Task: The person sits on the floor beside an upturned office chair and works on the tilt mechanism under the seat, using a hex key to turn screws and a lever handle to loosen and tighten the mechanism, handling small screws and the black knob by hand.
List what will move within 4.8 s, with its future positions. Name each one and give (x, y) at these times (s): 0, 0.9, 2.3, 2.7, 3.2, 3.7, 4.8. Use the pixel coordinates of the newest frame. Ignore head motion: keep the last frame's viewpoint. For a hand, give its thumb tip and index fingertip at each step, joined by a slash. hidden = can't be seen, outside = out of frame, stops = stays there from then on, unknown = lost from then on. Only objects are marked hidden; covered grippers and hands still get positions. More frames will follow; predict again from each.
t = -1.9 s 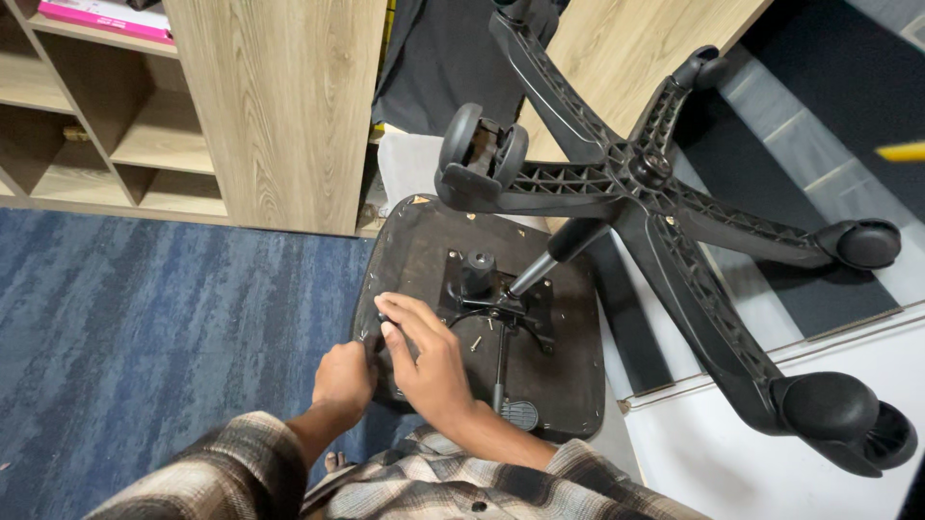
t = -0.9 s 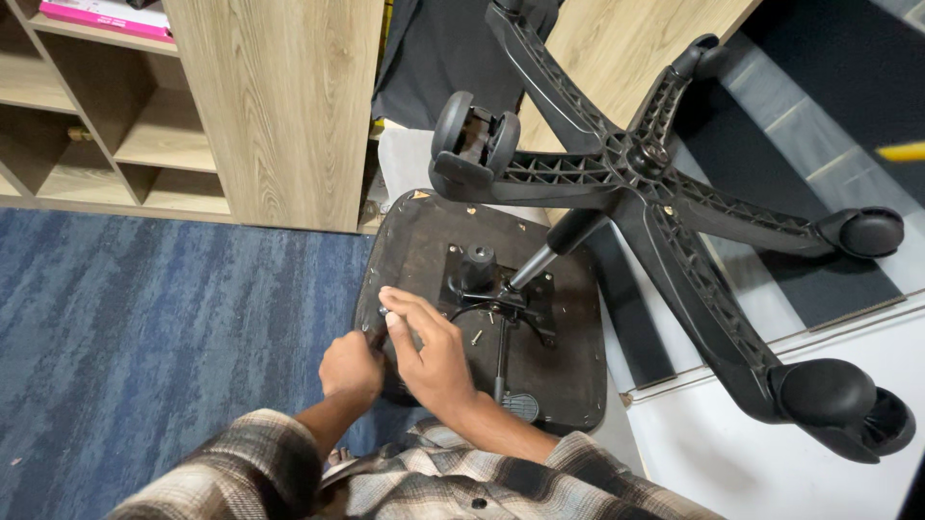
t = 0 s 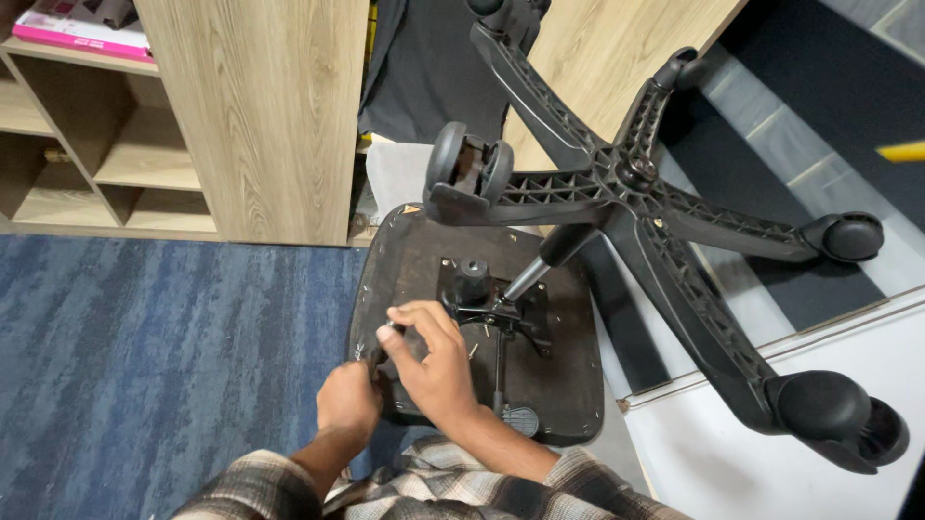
black-handled screwdriver: (383, 344) (374, 351) (396, 354) (399, 359) (387, 363) (390, 355) (382, 360)
right hand: (386, 333)/(394, 319) (363, 345)/(375, 334) (394, 341)/(408, 333) (392, 349)/(414, 342) (383, 356)/(394, 344) (391, 350)/(400, 335) (378, 351)/(387, 341)

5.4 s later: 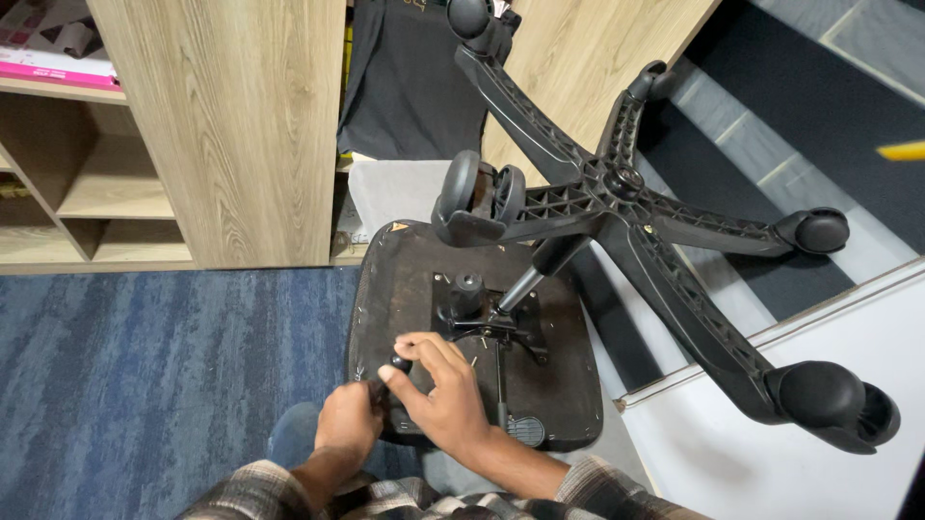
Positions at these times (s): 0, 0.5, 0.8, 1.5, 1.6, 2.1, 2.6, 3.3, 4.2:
right hand: (389, 372)/(403, 354) (393, 375)/(388, 351) (383, 379)/(387, 364) (393, 362)/(399, 347) (385, 375)/(393, 359) (386, 367)/(394, 353) (387, 369)/(399, 354) (388, 366)/(396, 351) (381, 371)/(389, 355)

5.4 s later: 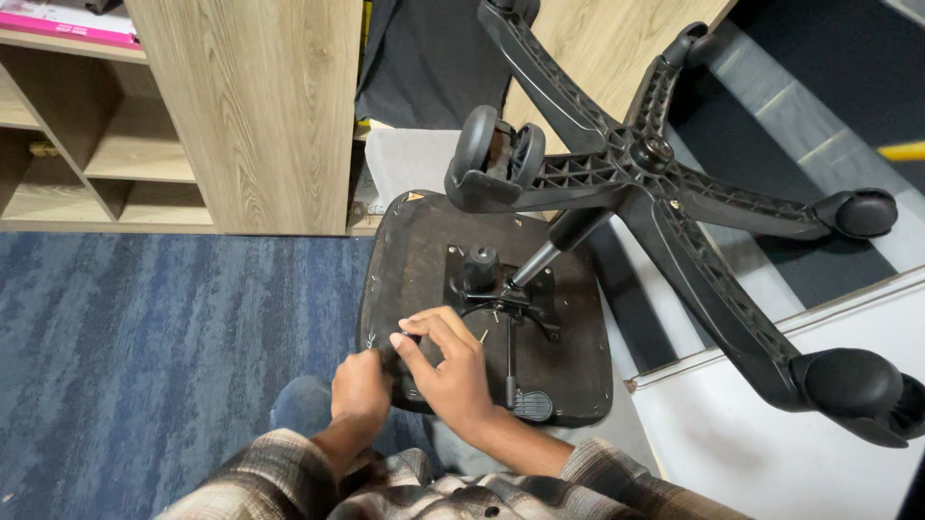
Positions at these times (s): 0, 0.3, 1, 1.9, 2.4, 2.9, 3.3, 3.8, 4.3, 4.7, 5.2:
right hand: (397, 340)/(407, 327) (399, 335)/(413, 331) (407, 332)/(416, 318) (403, 332)/(418, 320) (400, 333)/(411, 320) (402, 328)/(404, 312) (397, 332)/(411, 318) (392, 339)/(407, 321) (404, 331)/(429, 317) (400, 332)/(418, 317) (400, 331)/(433, 321)

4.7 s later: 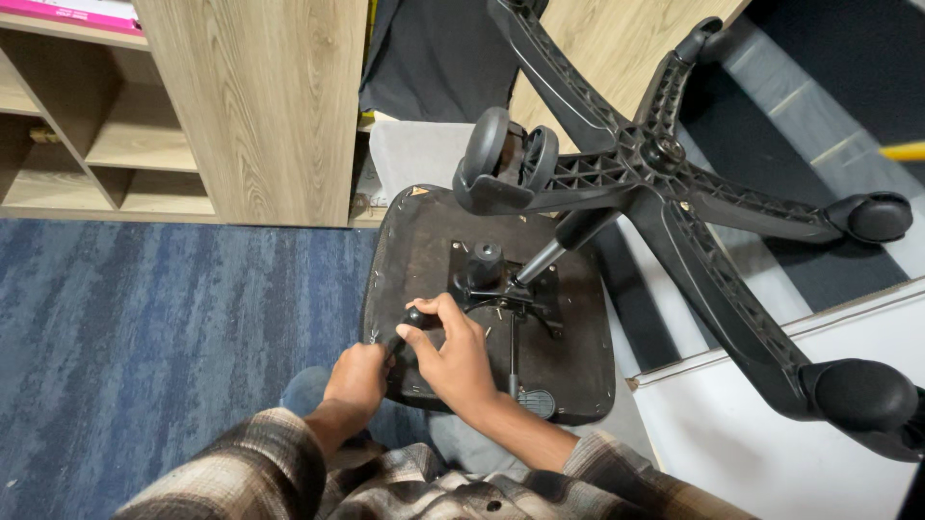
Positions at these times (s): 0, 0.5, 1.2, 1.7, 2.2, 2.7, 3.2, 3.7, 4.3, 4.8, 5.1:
black-handled screwdriver: (400, 334) (405, 334) (438, 313) (402, 325) (436, 359) (440, 369) (426, 359) (432, 353) (420, 333) (435, 326) (433, 315)
small silver screw: (487, 331) (487, 331) hidden hidden (463, 362) (507, 346) (470, 341) (474, 332) (474, 332) (473, 334) (468, 336)
left hand: (383, 363)/(387, 361) (383, 366)/(391, 362) (447, 329)/(427, 292) (414, 330)/(408, 313) (431, 366)/(436, 350) (434, 377)/(445, 360) (425, 366)/(432, 351) (435, 366)/(439, 346) (422, 343)/(428, 329) (434, 336)/(434, 321) (440, 325)/(430, 324)
right hand: (402, 328)/(421, 313) (403, 326)/(436, 317) (431, 293)/(448, 284) (468, 336)/(476, 316) (471, 357)/(463, 346) (497, 346)/(502, 329) (471, 332)/(474, 328) (504, 382)/(512, 389) (513, 338)/(510, 349) (467, 338)/(474, 321) (464, 333)/(462, 330)

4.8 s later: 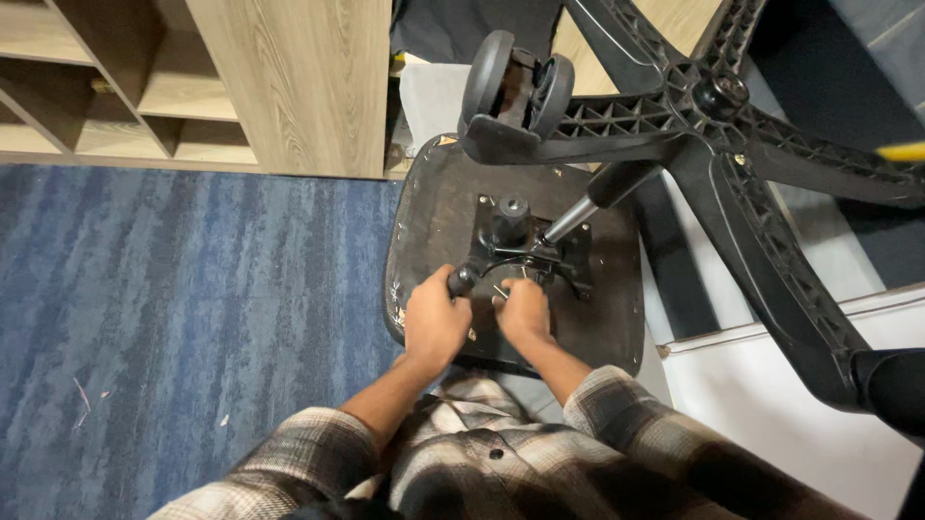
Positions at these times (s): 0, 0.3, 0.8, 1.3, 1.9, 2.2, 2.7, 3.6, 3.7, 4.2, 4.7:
black-handled screwdriver: (461, 282) (459, 271) (471, 277) (472, 282) (510, 273) (539, 268) (591, 282) (612, 308) (611, 310) (606, 313) (598, 334)
small silver screw: (500, 292) (495, 293) (539, 315) (539, 315) (539, 315) hidden hidden hidden hidden hidden hidden
left hand: (460, 292)/(460, 277) (465, 282)/(456, 280) (490, 279)/(480, 275) (488, 288)/(482, 282) (530, 283)/(514, 279) (547, 289)/(533, 275) (582, 312)/(577, 280) (535, 339)/(537, 343) stops
right hand: (496, 295)/(503, 278) (493, 290)/(491, 287) (540, 325)/(543, 331) (532, 338)/(538, 341) (528, 327)/(527, 336) (582, 278)/(578, 288) (590, 277)/(605, 241) (617, 292)/(645, 280) (616, 292)/(646, 279) (601, 298)/(638, 290) (613, 306)/(638, 290)

